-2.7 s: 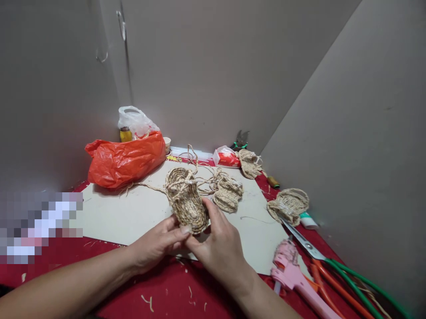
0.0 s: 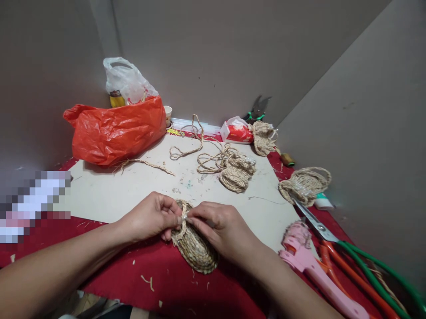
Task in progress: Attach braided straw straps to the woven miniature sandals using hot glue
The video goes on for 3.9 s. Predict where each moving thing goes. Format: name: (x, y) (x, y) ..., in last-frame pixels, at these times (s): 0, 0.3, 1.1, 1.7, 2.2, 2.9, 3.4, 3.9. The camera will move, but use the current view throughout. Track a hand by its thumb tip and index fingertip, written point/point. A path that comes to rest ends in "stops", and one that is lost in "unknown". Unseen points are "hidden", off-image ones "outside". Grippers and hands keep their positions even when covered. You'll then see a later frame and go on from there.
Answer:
woven miniature straw sandal: (194, 239) (194, 240) (196, 240) (196, 241) (187, 217) (182, 217) (189, 197) (182, 216)
left hand: (186, 221)/(183, 224) (184, 223)/(182, 225) (185, 222)/(185, 222) (187, 215)/(181, 222) (176, 210)/(175, 211) (186, 205)/(178, 203) (187, 207)/(183, 188) (193, 216)/(190, 215)
right hand: (191, 217)/(187, 224) (190, 219)/(186, 229) (190, 219)/(187, 226) (204, 210)/(209, 215) (193, 220)/(198, 223) (188, 218)/(194, 223) (193, 210)/(190, 200) (233, 181)/(212, 175)

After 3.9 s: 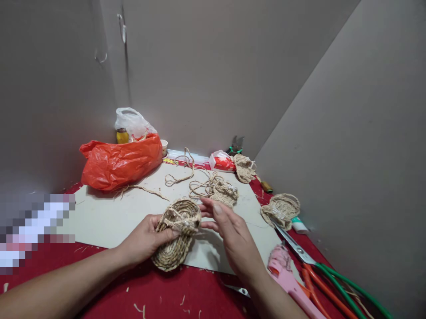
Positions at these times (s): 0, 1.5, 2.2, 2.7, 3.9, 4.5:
woven miniature straw sandal: (176, 235) (182, 267) (187, 228) (190, 237) (196, 236) (199, 234)
left hand: (185, 234)/(183, 236) (179, 226)/(204, 269) (168, 215)/(177, 224) (175, 228)/(166, 243) (168, 220)/(169, 239) (179, 233)/(184, 230)
right hand: (213, 205)/(200, 200) (194, 232)/(188, 231) (186, 224)/(174, 221) (183, 231)/(175, 229) (195, 224)/(187, 221) (194, 236)/(184, 205)

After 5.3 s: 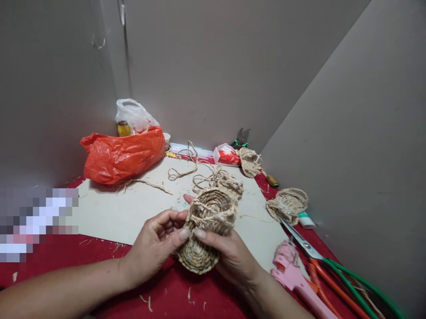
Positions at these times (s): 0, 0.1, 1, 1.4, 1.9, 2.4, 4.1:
woven miniature straw sandal: (206, 230) (205, 231) (202, 246) (200, 242) (198, 243) (198, 245) (200, 259)
left hand: (187, 231)/(191, 220) (185, 225)/(194, 224) (184, 230)/(203, 235) (185, 223)/(209, 232) (182, 223)/(218, 259) (182, 222)/(218, 268) (186, 244)/(216, 248)
right hand: (197, 229)/(192, 194) (194, 232)/(190, 196) (189, 256)/(171, 220) (188, 243)/(169, 221) (192, 243)/(171, 222) (191, 244)/(170, 222) (220, 288)/(169, 231)

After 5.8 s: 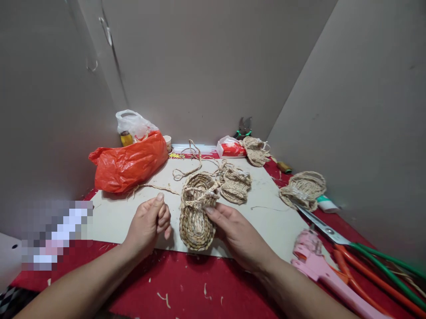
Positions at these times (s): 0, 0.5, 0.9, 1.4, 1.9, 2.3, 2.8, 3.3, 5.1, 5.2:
woven miniature straw sandal: (198, 212) (193, 221) (191, 228) (192, 229) (200, 211) (199, 217) stops
thick braided straw strap: (154, 187) (154, 187) (154, 187) (154, 187) (154, 187) (154, 187) (154, 187) (154, 187) (161, 183) (166, 188)
left hand: (166, 196)/(161, 221) (177, 215)/(182, 229) (175, 222)/(186, 213) (177, 224)/(191, 218) (170, 199)/(174, 201) (168, 197)/(182, 201) (182, 215)/(182, 220) (178, 219)/(176, 222) (163, 185)/(161, 187) (167, 189)/(165, 194)
right hand: (204, 208)/(194, 210) (201, 215)/(183, 207) (197, 222)/(181, 208) (194, 224)/(180, 212) (202, 204)/(199, 217) (213, 203)/(209, 204) (186, 219)/(190, 228) (183, 221)/(196, 229) (232, 273)/(232, 280) (230, 263)/(227, 259)

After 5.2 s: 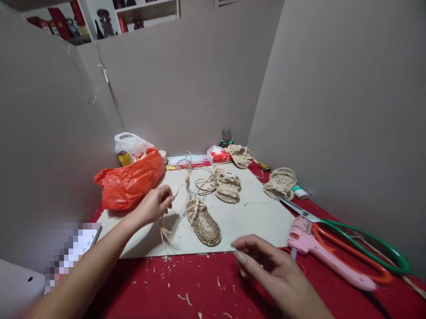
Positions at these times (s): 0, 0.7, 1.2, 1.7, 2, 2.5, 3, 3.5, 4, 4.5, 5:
thick braided straw strap: (172, 198) (211, 255) (272, 278) (245, 270) (219, 250) (213, 244) (212, 234) (216, 234) (215, 233) (213, 233) (212, 230)
thin looped straw twine: (188, 170) (191, 181) (201, 180) (190, 165) stops
left hand: (173, 199)/(172, 204) (210, 254)/(210, 259) (199, 182)/(199, 184) (212, 218)/(213, 209) (228, 253)/(216, 246) (202, 244)/(206, 250) (198, 229)/(203, 235) (200, 230)/(205, 231) (199, 233)/(205, 234) (203, 228)/(204, 235) (199, 231)/(195, 236)
right hand: (236, 250)/(234, 249) (241, 234)/(230, 231) (256, 233)/(239, 230) (232, 213)/(236, 214) (221, 210)/(228, 211) (219, 225)/(221, 227) (222, 222)/(221, 227) (222, 221)/(222, 224) (221, 219)/(221, 221) stops

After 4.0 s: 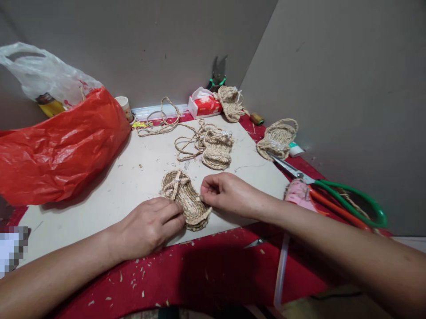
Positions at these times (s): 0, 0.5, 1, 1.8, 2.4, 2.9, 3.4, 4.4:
woven miniature straw sandal: (186, 199) (186, 199) (186, 199) (181, 205) (173, 184) (172, 182) (173, 178) (174, 179)
thick braided straw strap: (199, 219) (197, 220) (195, 214) (225, 258) (236, 273) (237, 292) (235, 269) (172, 267)
left hand: (178, 227)/(186, 225) (184, 220)/(186, 227) (178, 221)/(172, 229) (192, 211)/(185, 210) (186, 202)/(183, 192) (205, 201)/(194, 185) (203, 194)/(191, 183) (196, 196)/(190, 197)
right hand: (206, 198)/(207, 202) (206, 197)/(207, 202) (207, 197)/(207, 201) (200, 202)/(201, 208) (204, 196)/(209, 204) (207, 201)/(213, 209) (219, 232)/(221, 238) (210, 249)/(187, 241)

